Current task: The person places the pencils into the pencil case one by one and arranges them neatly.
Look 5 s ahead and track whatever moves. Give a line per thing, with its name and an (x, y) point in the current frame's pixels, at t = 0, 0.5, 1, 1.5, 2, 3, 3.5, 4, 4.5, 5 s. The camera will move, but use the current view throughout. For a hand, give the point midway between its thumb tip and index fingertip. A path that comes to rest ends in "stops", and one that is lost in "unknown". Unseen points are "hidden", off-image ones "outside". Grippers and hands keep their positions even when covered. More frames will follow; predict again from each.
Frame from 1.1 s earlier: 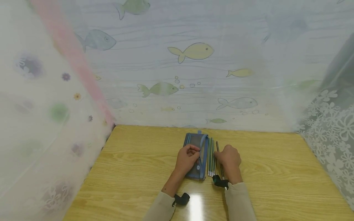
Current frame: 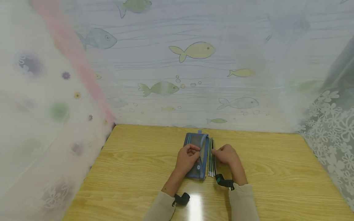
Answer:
black pencil: (214, 157) (211, 158) (208, 161) (206, 162) (204, 163) (204, 160) (204, 158) (203, 156) hidden hidden
right hand: (215, 154) (210, 156) (208, 156) (206, 155) (203, 154) (204, 152) (205, 150) (204, 148) (206, 148) (215, 151)

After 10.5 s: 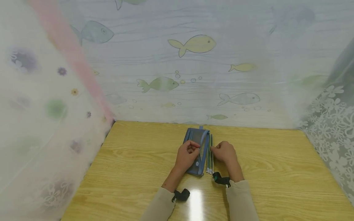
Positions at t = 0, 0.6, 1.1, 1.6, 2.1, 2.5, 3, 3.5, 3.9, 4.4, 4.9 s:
yellow pencil: (212, 155) (212, 155) (209, 157) (207, 157) (206, 154) (205, 153) (204, 153) (200, 152) hidden hidden hidden
right hand: (213, 151) (213, 151) (210, 151) (208, 151) (209, 149) (207, 148) (207, 147) (204, 148) (207, 145) (213, 145) (213, 146)

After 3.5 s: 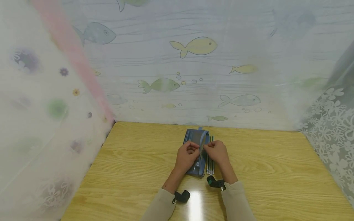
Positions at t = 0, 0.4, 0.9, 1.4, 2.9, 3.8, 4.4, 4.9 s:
right hand: (204, 149) (207, 146) (214, 146) (214, 147) (212, 153) stops

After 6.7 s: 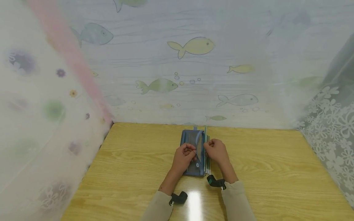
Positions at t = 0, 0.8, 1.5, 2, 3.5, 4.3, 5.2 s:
right hand: (204, 146) (204, 147) (205, 147) (202, 152) (213, 152) stops

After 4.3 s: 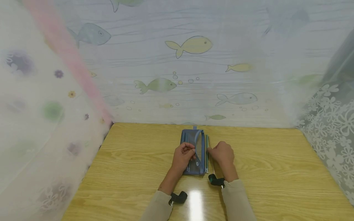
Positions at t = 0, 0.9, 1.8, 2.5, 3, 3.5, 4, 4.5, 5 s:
yellow pencil: (212, 156) (212, 156) (208, 157) (204, 159) stops
right hand: (210, 152) (210, 152) (208, 153) (203, 154) stops

